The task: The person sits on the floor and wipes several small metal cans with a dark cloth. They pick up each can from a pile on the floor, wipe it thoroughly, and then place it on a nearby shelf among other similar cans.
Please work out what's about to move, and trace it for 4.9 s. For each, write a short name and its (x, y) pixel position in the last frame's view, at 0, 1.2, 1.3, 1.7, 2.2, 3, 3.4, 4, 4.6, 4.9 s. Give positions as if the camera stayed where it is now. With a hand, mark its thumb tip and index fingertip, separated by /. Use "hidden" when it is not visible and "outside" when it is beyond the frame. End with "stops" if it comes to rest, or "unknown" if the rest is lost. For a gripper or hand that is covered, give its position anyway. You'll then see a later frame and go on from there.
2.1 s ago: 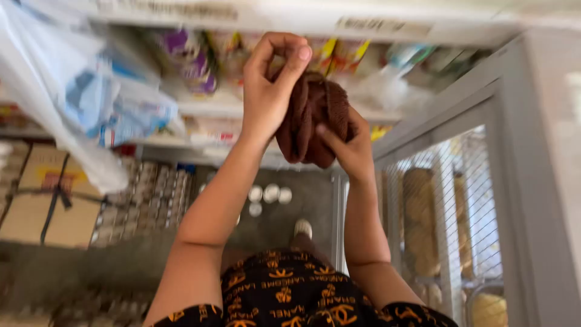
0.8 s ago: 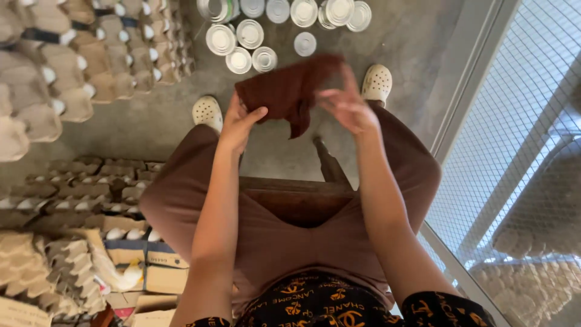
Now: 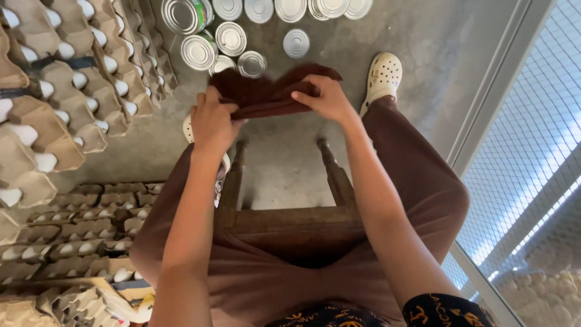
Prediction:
dark brown cloth: (271, 93) (318, 197) (301, 216) outside outside outside outside (316, 305) outside outside
green Buko Pandan can: (259, 8) (333, 183) (338, 196) outside outside outside outside (287, 303) outside outside
left hand: (243, 122)/(236, 112) (349, 221)/(303, 165) (277, 224)/(255, 153) outside outside outside outside outside/(243, 270) outside outside
right hand: (297, 97)/(303, 88) (323, 141)/(303, 113) (296, 218)/(302, 162) outside outside outside outside outside outside outside

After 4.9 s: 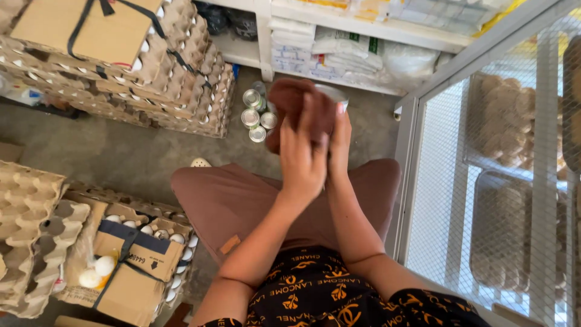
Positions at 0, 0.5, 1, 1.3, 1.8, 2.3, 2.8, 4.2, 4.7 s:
dark brown cloth: (295, 107) (304, 107) (306, 93) (302, 119) (303, 138) (318, 135) (316, 131) (273, 125) (287, 115)
green Buko Pandan can: (332, 104) (336, 120) (322, 130) (333, 118) (338, 120) (340, 109) (341, 108) (335, 122) (326, 124)
left hand: (326, 132)/(310, 98) (318, 135)/(309, 113) (304, 106)/(311, 97) (308, 129)/(308, 112) (297, 120)/(305, 117) (333, 133)/(322, 118) (322, 140)/(336, 121) (279, 112)/(275, 100) (296, 125)/(301, 111)
right hand: (339, 108)/(329, 97) (356, 116)/(338, 112) (344, 124)/(329, 115) (346, 108)/(340, 100) (379, 110)/(345, 104) (349, 110)/(342, 114) (361, 112)/(325, 104) (311, 139)/(347, 98) (313, 140)/(330, 95)

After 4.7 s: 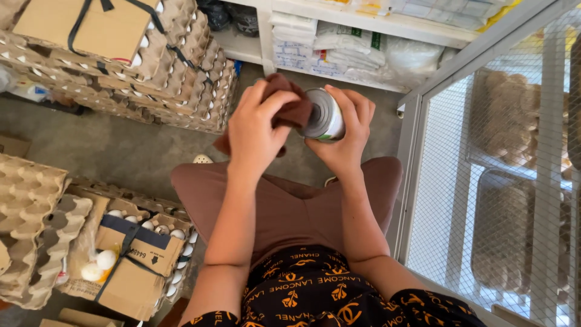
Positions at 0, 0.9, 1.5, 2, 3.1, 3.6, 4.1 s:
dark brown cloth: (283, 107) (300, 130) (285, 126) (282, 127) (291, 107) (279, 135) (272, 120)
green Buko Pandan can: (323, 115) (325, 116) (320, 122) (317, 120) (328, 113) (306, 126) (303, 125)
left hand: (292, 117)/(297, 103) (306, 149)/(311, 132) (295, 141)/(293, 127) (280, 147)/(294, 132) (313, 132)/(304, 97) (276, 109)/(288, 99) (274, 99)/(270, 86)
right hand: (311, 132)/(326, 85) (311, 127)/(324, 88) (315, 142)/(318, 93) (306, 139)/(313, 92) (328, 107)/(317, 109) (301, 122)/(335, 97) (285, 128)/(313, 94)

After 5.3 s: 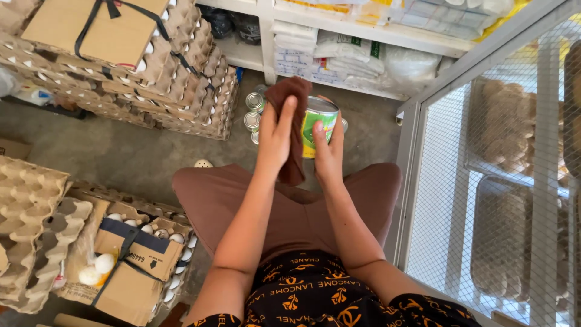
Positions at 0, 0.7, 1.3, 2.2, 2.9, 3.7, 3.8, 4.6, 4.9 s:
dark brown cloth: (290, 118) (281, 148) (286, 150) outside outside outside outside outside (304, 20)
green Buko Pandan can: (319, 127) (312, 133) (317, 125) outside outside outside outside hidden hidden
left hand: (293, 103)/(293, 89) (290, 121)/(291, 110) (284, 132)/(280, 121) (510, 6)/outside unknown
right hand: (312, 116)/(335, 101) (341, 123)/(321, 111) (345, 116)/(323, 114) (551, 0)/outside unknown

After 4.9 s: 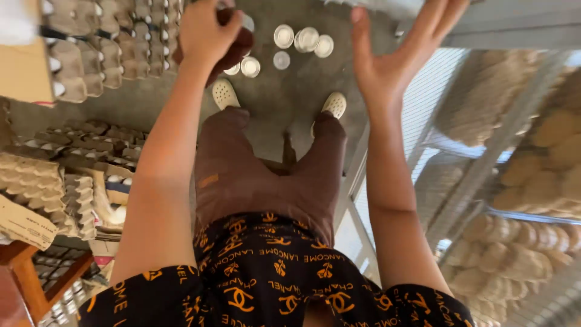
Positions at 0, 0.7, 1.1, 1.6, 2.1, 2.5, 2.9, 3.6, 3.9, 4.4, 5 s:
dark brown cloth: (231, 45) (253, 56) (262, 60) (271, 65) (270, 112) (279, 146) (284, 188) (269, 175) (261, 206) (273, 210) (274, 180)
green Buko Pandan can: (282, 61) (282, 61) (282, 61) (304, 55) (301, 131) (295, 199) (289, 262) (253, 284) (264, 277) (274, 268) (263, 281)
left hand: (239, 13)/(227, 9) (259, 39)/(246, 31) (275, 51)/(263, 44) (299, 58)/(290, 49) (298, 113)/(304, 81) (304, 167)/(301, 147) (308, 210)/(304, 189) (261, 163)/(272, 137) (281, 223)/(276, 203) (296, 232)/(295, 211) (269, 181)/(281, 136)
right hand: (354, 7)/outside (301, 96)/(313, 84) (312, 99)/(323, 90) (300, 104)/(309, 93) (288, 123)/(307, 88) (319, 131)/(301, 112) (329, 173)/(311, 153) (291, 164)/(303, 154) (296, 186)/(295, 151) (320, 194)/(289, 177) (290, 177)/(314, 159)

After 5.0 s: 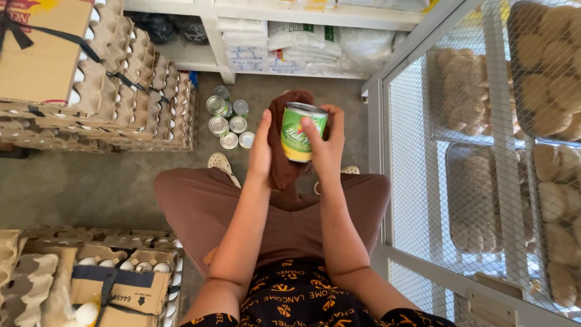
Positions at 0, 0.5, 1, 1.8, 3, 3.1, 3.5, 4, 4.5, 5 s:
dark brown cloth: (281, 141) (289, 144) (291, 150) (292, 130) (276, 146) (271, 146) (288, 160) (296, 166) (302, 168) (305, 146)
green Buko Pandan can: (302, 133) (311, 132) (311, 136) (310, 136) (306, 132) (308, 129) (319, 129) (320, 130) (326, 132) (319, 136)
left hand: (282, 95)/(282, 103) (285, 117)/(297, 96) (289, 122)/(301, 105) (286, 136)/(292, 107) (268, 128)/(273, 115) (265, 136)/(263, 123) (301, 150)/(299, 147) (311, 158)/(309, 154) (316, 164)/(313, 160) (326, 149)/(328, 137)
right hand: (300, 119)/(320, 108) (330, 118)/(315, 104) (345, 120)/(322, 111) (325, 123)/(319, 111) (338, 116)/(308, 112) (339, 115)/(310, 113) (341, 119)/(320, 115) (345, 116)/(319, 113) (347, 121)/(327, 117) (300, 135)/(330, 117)

